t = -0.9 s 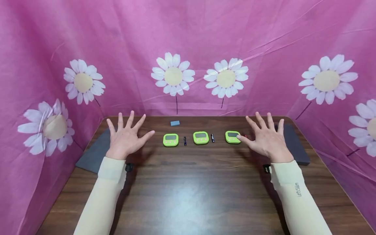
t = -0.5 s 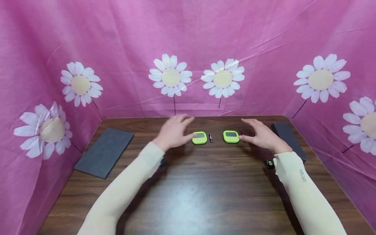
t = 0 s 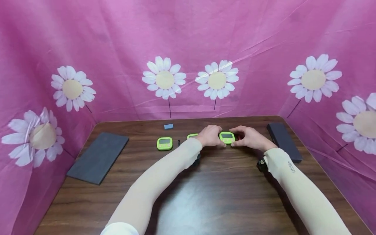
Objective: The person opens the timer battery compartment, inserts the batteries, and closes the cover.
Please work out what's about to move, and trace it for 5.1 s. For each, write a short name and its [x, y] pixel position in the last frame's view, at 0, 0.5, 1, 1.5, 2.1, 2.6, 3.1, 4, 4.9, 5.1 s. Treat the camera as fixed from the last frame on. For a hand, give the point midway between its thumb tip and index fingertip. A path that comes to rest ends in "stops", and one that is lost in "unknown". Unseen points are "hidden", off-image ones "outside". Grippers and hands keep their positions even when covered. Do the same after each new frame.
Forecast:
lime green digital timer: [227, 138] [227, 136] [205, 125] [185, 122] stops
left hand: [229, 138] [228, 138] [204, 125] [182, 123] [184, 124] [184, 124] [182, 122] [179, 119] [183, 123] [184, 125]
right hand: [235, 138] [234, 137] [213, 126] [195, 123] [196, 123] [196, 123] [197, 122] [196, 116] [195, 123] [196, 124]

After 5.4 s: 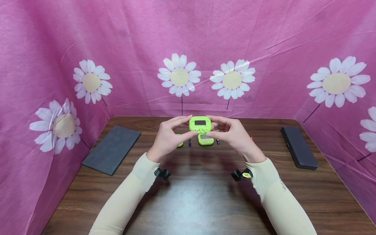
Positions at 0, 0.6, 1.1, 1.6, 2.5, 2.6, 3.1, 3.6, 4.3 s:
left hand: [198, 125] [198, 126] [199, 128] [195, 120] [201, 126] [201, 127] [203, 131] stops

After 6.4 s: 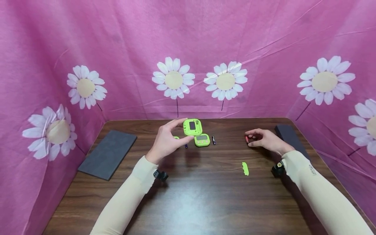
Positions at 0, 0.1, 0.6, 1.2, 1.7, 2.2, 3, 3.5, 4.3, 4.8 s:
red battery: [247, 139] [247, 140] [246, 139] [207, 124] [198, 127] [198, 126] [196, 125] stops
right hand: [252, 140] [251, 141] [250, 141] [211, 126] [203, 129] [203, 127] [200, 126] [200, 124] [244, 161] [248, 170]

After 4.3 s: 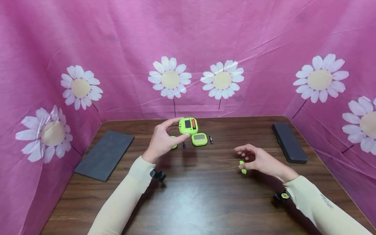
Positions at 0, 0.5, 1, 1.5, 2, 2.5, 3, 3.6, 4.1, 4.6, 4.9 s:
lime green battery cover: [243, 167] [242, 167] [243, 167] [241, 166] [221, 133] [193, 119] [191, 121] [192, 121] [192, 123] [194, 124] hidden
right hand: [242, 159] [245, 168] [246, 171] [244, 169] [225, 135] [198, 119] [196, 121] [198, 118] [198, 120] [200, 121] [200, 124]

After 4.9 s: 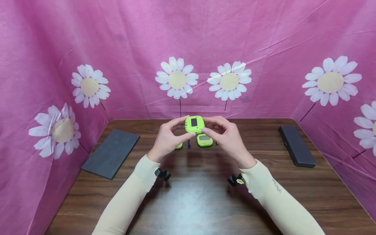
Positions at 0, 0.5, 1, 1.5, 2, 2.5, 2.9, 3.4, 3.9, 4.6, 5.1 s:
lime green digital timer: [195, 124] [196, 126] [197, 126] [199, 125] [198, 123] [199, 122] [199, 124] [199, 126] [199, 127] [225, 130] [248, 136]
left hand: [195, 126] [197, 127] [197, 127] [197, 126] [196, 124] [196, 125] [198, 126] [198, 127] [198, 129] [224, 131] [248, 139]
right hand: [206, 124] [204, 128] [205, 128] [208, 126] [207, 125] [209, 123] [209, 126] [209, 129] [209, 131] [232, 132] [254, 138]

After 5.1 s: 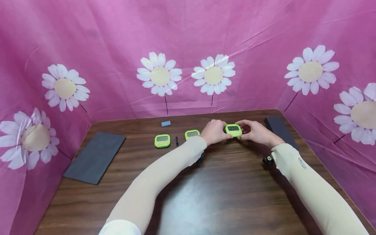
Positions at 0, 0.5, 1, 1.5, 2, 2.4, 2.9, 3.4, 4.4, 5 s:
lime green digital timer: [192, 135] [192, 135] [192, 135] [192, 135] [190, 137] [191, 136] [189, 125] [182, 117] [181, 120] [181, 121]
left hand: [235, 133] [235, 136] [233, 136] [192, 113] [191, 137] [192, 139] [190, 126] [180, 119] [180, 123] [181, 123]
right hand: [241, 131] [241, 132] [242, 132] [221, 127] [202, 132] [200, 135] [200, 126] [195, 118] [195, 121] [196, 122]

